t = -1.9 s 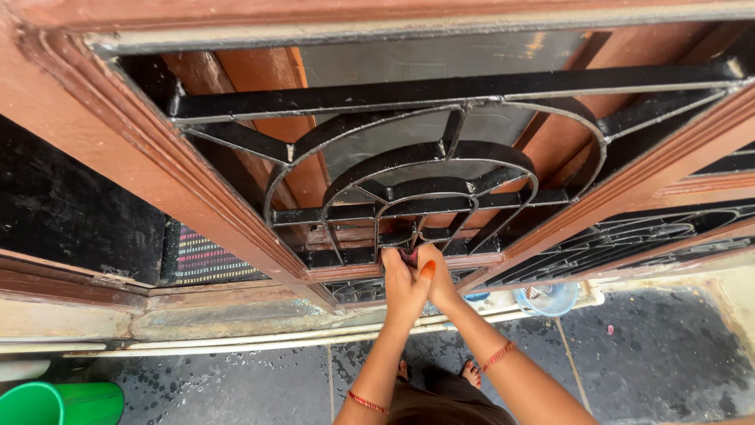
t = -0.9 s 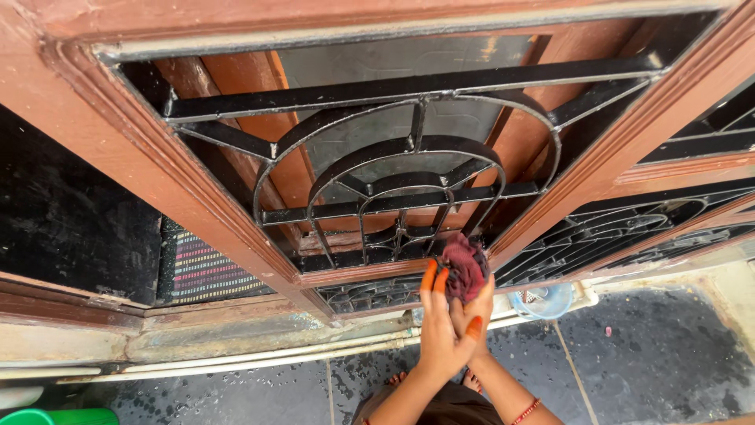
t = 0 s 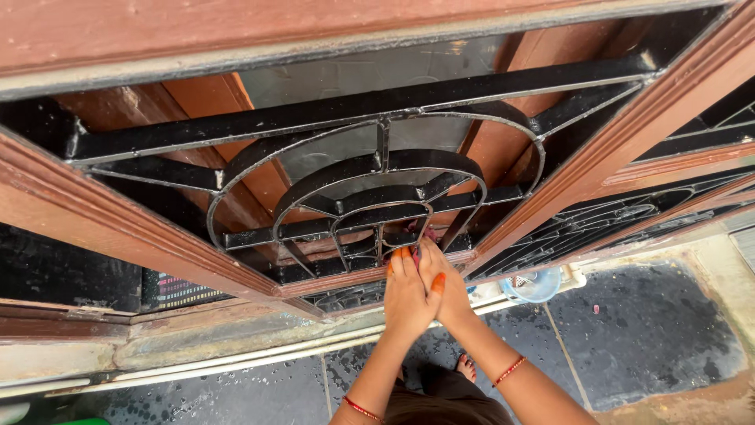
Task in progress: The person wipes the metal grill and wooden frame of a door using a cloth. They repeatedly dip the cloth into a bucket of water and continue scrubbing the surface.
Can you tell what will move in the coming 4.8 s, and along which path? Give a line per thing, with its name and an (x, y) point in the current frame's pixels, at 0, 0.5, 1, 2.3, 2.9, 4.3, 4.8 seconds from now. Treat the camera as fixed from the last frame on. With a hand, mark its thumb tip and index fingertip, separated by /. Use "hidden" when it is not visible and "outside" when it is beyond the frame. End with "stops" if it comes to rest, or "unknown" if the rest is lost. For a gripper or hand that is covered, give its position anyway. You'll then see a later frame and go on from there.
maroon and grey cloth: (418, 246) (427, 260) (469, 234) (479, 189) (477, 202) (422, 208) (424, 218)
left hand: (442, 276)/(409, 248) (466, 305)/(423, 261) (499, 265)/(460, 215) (541, 258)/(480, 207) (534, 260)/(475, 215) (421, 236)/(408, 199) (419, 249)/(414, 209)
right hand: (417, 271)/(421, 240) (431, 285)/(435, 258) (456, 243)/(473, 217) (481, 218)/(498, 185) (475, 224)/(493, 187) (439, 231)/(445, 187) (428, 239)/(442, 192)

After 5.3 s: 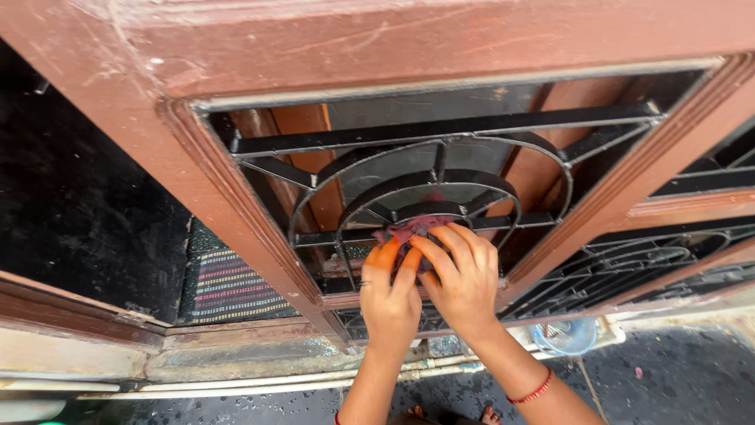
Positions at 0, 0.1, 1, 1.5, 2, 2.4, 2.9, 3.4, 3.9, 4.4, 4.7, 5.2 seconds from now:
maroon and grey cloth: (415, 231) (424, 231) (421, 255) (352, 257) (351, 247) (355, 264) (364, 293) (390, 272) (386, 291) (414, 297) (403, 291) (420, 277)
left hand: (410, 274)/(414, 251) (413, 279)/(415, 251) (414, 260)/(412, 227) (331, 287)/(324, 261) (341, 267)/(321, 240) (354, 283)/(344, 265) (371, 321)/(362, 292) (387, 292)/(382, 254) (387, 309)/(368, 280) (407, 317)/(402, 292) (399, 313)/(395, 290) (418, 309)/(412, 290)
right hand: (427, 270)/(422, 240) (431, 274)/(423, 241) (424, 261)/(418, 214) (371, 289)/(355, 234) (347, 264)/(333, 217) (353, 292)/(358, 248) (375, 324)/(376, 298) (396, 295)/(402, 258) (403, 316)/(401, 297) (421, 320)/(420, 290) (412, 317)/(412, 277) (430, 305)/(423, 277)

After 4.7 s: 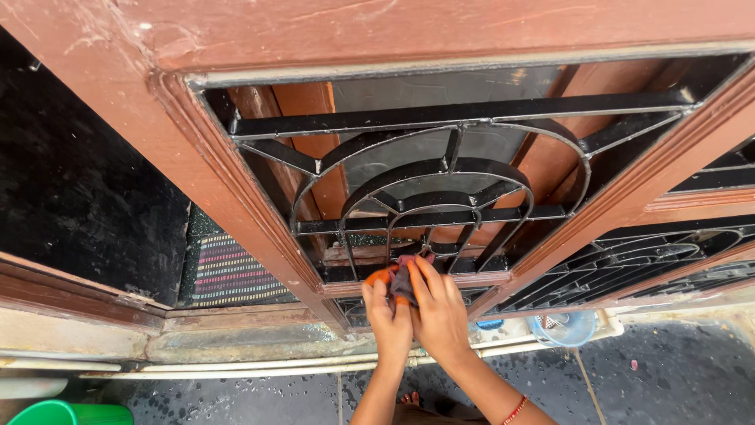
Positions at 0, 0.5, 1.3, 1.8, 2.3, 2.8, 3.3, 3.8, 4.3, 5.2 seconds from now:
maroon and grey cloth: (405, 276) (421, 262) (444, 272) (485, 247) (498, 262) (481, 276) (550, 223) (495, 260) (518, 243) (499, 281)
left hand: (399, 298)/(396, 275) (419, 294)/(413, 275) (442, 287)/(441, 264) (474, 285)/(477, 266) (494, 291)/(482, 254) (484, 294)/(471, 259) (554, 252)/(538, 231) (494, 284)/(490, 257) (513, 271)/(510, 242) (508, 300)/(501, 279)
right hand: (413, 302)/(413, 263) (431, 291)/(425, 263) (458, 288)/(454, 259) (489, 268)/(491, 264) (496, 286)/(509, 268) (489, 296)/(491, 262) (547, 251)/(567, 231) (499, 299)/(510, 262) (502, 288)/(543, 244) (506, 303)/(514, 270)

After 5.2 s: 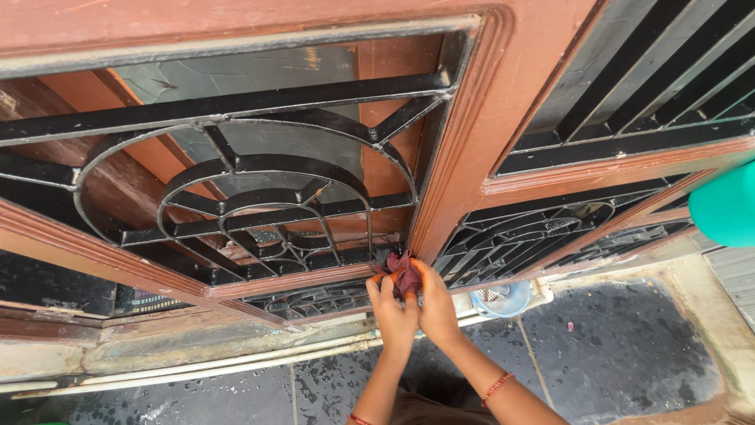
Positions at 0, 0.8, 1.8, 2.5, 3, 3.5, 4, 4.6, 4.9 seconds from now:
maroon and grey cloth: (401, 274) (491, 228) (637, 209) (491, 252) (516, 236) (450, 260) (510, 240) (501, 246) (510, 251)
left hand: (408, 293)/(400, 273) (485, 247)/(477, 220) (619, 221)/(616, 189) (496, 275)/(479, 252) (518, 256)/(507, 226) (472, 273)/(454, 256) (518, 271)/(512, 250) (510, 267)/(498, 249) (518, 267)/(500, 235)
right hand: (410, 295)/(415, 262) (494, 243)/(507, 222) (633, 212)/(650, 194) (503, 274)/(496, 264) (524, 256)/(519, 243) (468, 267)/(460, 262) (528, 263)/(522, 256) (519, 257)/(515, 239) (526, 260)/(518, 241)

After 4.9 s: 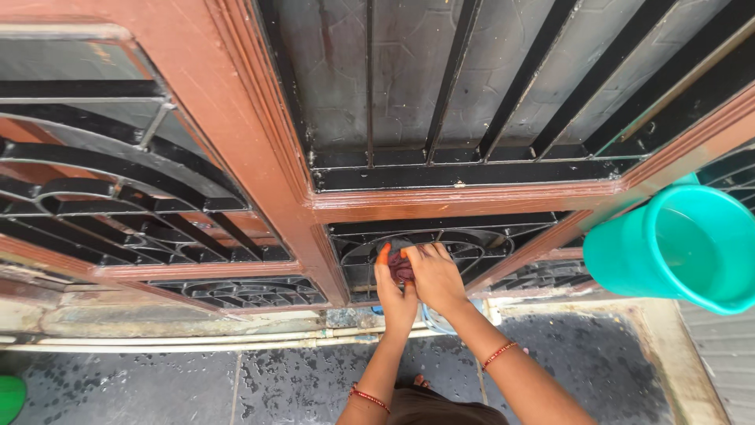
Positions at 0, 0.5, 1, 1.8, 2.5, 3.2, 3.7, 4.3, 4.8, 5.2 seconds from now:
maroon and grey cloth: (399, 263) (433, 273) (435, 273) (462, 266) (474, 253) (408, 281) (355, 272) (336, 264) (340, 245) (401, 239)
left hand: (406, 280)/(388, 246) (434, 284)/(430, 256) (432, 279)/(432, 249) (460, 269)/(460, 244) (457, 276)/(466, 260) (405, 288)/(408, 272) (353, 281)/(350, 267) (337, 276)/(329, 262) (353, 262)/(352, 253) (402, 263)/(405, 236)
right hand: (415, 274)/(408, 254) (443, 280)/(439, 250) (444, 277)/(441, 247) (465, 268)/(466, 238) (456, 272)/(473, 244) (413, 286)/(420, 262) (365, 284)/(368, 265) (341, 280)/(336, 263) (354, 259)/(355, 243) (408, 255)/(416, 231)

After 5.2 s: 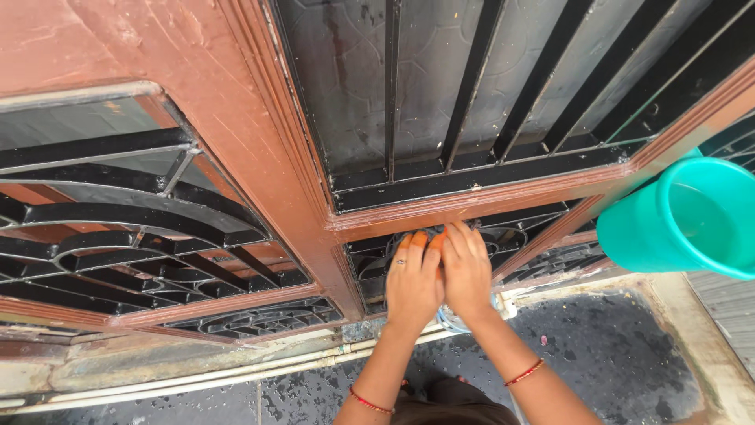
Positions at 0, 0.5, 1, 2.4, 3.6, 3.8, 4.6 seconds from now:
maroon and grey cloth: (432, 240) (447, 248) (525, 230) (370, 205) (595, 181) (544, 190) (394, 245)
left hand: (437, 263)/(437, 236) (460, 258)/(445, 230) (537, 245)/(525, 216) (392, 237)/(375, 197) (595, 212)/(596, 166) (548, 220)/(547, 173) (395, 268)/(390, 248)
right hand: (440, 255)/(445, 230) (458, 256)/(454, 232) (535, 242)/(534, 221) (402, 232)/(391, 190) (596, 198)/(612, 165) (551, 208)/(561, 173) (401, 264)/(396, 251)

